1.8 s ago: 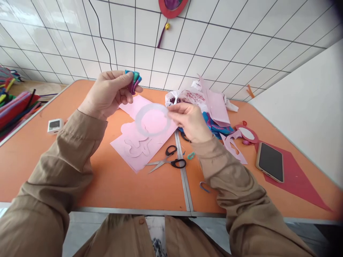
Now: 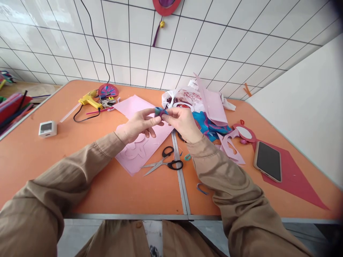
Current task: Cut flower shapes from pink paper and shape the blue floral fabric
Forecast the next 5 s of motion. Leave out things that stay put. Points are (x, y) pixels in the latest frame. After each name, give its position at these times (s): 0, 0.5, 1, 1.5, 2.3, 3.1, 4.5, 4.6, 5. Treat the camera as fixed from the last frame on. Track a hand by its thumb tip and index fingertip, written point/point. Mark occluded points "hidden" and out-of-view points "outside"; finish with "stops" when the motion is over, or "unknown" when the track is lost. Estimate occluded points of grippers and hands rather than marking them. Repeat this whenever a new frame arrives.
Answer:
round blue floral fabric piece: (161, 112) (157, 115) (157, 126) (160, 126) (162, 124) (159, 126) (161, 122) (160, 121) (158, 122)
left hand: (165, 117)/(163, 115) (163, 116)/(159, 118) (148, 97)/(158, 113) (159, 115)/(155, 119) (153, 122)/(157, 118) (161, 122)/(154, 124) (160, 123)/(157, 121) (158, 121)/(155, 121) (157, 116)/(154, 118)
right hand: (156, 116)/(161, 120) (160, 118)/(163, 119) (165, 117)/(165, 117) (169, 110)/(166, 111) unknown

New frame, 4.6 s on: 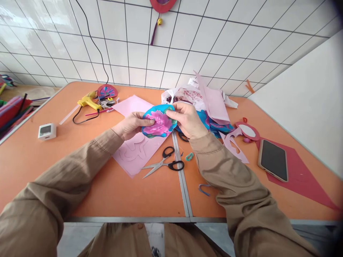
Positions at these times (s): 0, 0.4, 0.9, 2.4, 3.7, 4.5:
round blue floral fabric piece: (159, 121) (156, 122) (173, 131) (178, 141) stops
large pink paper sheet: (139, 140) (139, 140) (139, 140) (139, 140) (139, 140) (141, 131)
solid pink paper flower cutout: hidden hidden (133, 136) (130, 132) (158, 112) (164, 114)
left hand: (158, 121)/(155, 121) (156, 116)/(153, 118) (153, 119)/(152, 118) (127, 127)/(127, 123) (147, 108)/(152, 111) (135, 130)/(135, 124)
right hand: (162, 112)/(168, 112) (163, 111)/(169, 115) (174, 126)/(176, 126) (158, 132)/(155, 134) (171, 108)/(170, 111) (172, 117)/(174, 117)

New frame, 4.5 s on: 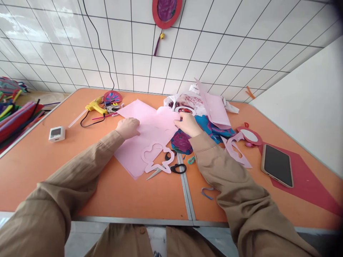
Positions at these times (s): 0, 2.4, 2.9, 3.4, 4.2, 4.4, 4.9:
solid pink paper flower cutout: (166, 119) (163, 107) (163, 108) (166, 108) (160, 104) (162, 109) (161, 110)
left hand: (139, 133)/(139, 128) (141, 121)/(137, 122) (150, 113)/(142, 114) (153, 116)/(148, 117) (150, 118)/(146, 116) (148, 117)/(143, 114) (147, 99)/(139, 113)
right hand: (174, 121)/(176, 121) (174, 112)/(177, 112) (172, 113)/(175, 115) (176, 109)/(178, 109) (171, 121)/(173, 125) (167, 122)/(165, 127) (166, 121)/(160, 126)

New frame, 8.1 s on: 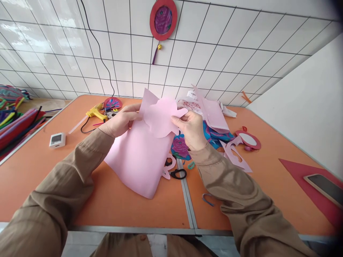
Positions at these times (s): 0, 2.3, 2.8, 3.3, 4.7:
large pink paper sheet: hidden (169, 113) (162, 103) (160, 108) (143, 137)
solid pink paper flower cutout: (163, 117) (174, 106) (175, 102) (171, 105) (158, 129)
right hand: (169, 117)/(172, 117) (182, 108)/(186, 109) (183, 103)/(184, 103) (180, 108)/(182, 107) (163, 118)/(172, 127)

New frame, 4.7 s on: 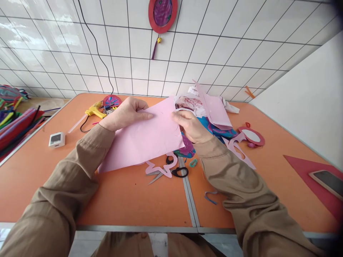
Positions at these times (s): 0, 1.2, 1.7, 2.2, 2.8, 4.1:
large pink paper sheet: (144, 136) (144, 138) (143, 140) (138, 131) (136, 128) (133, 125)
solid pink paper flower cutout: (159, 127) (159, 130) (159, 131) (151, 122) (149, 117) (147, 114)
hollow pink paper flower outline: (162, 166) (162, 166) (162, 166) (162, 166) (150, 159) (145, 159)
black-handled scissors: (170, 171) (170, 171) (170, 171) (170, 171) (170, 171) (162, 166)
left hand: (156, 116)/(144, 119) (156, 123)/(146, 122) (157, 120)/(142, 123) (145, 108)/(140, 111) (143, 106)/(132, 111) (139, 104)/(128, 109)
right hand: (164, 115)/(173, 124) (162, 129)/(168, 128) (160, 130)/(166, 130) (179, 154)/(176, 155) (177, 170)/(174, 167) (164, 167)/(172, 164)

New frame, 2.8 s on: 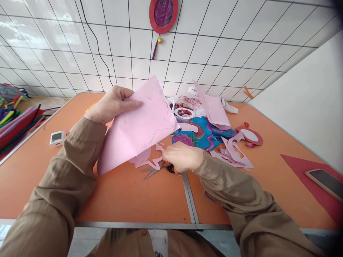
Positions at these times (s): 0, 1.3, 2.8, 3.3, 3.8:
large pink paper sheet: (137, 126) (134, 124) (130, 107) (132, 107) (139, 134)
solid pink paper flower cutout: (150, 116) (147, 113) (136, 92) (140, 98) (154, 124)
black-handled scissors: (162, 166) (162, 164) (169, 144) (160, 147) (163, 150)
left hand: (144, 105)/(133, 110) (140, 103)/(129, 108) (128, 84)/(114, 94) (134, 89)/(120, 98) (149, 115)/(137, 119)
right hand: (177, 168)/(173, 166) (164, 165)/(172, 162) (171, 153)/(171, 143) (161, 155)/(171, 153) (183, 104)/(171, 117)

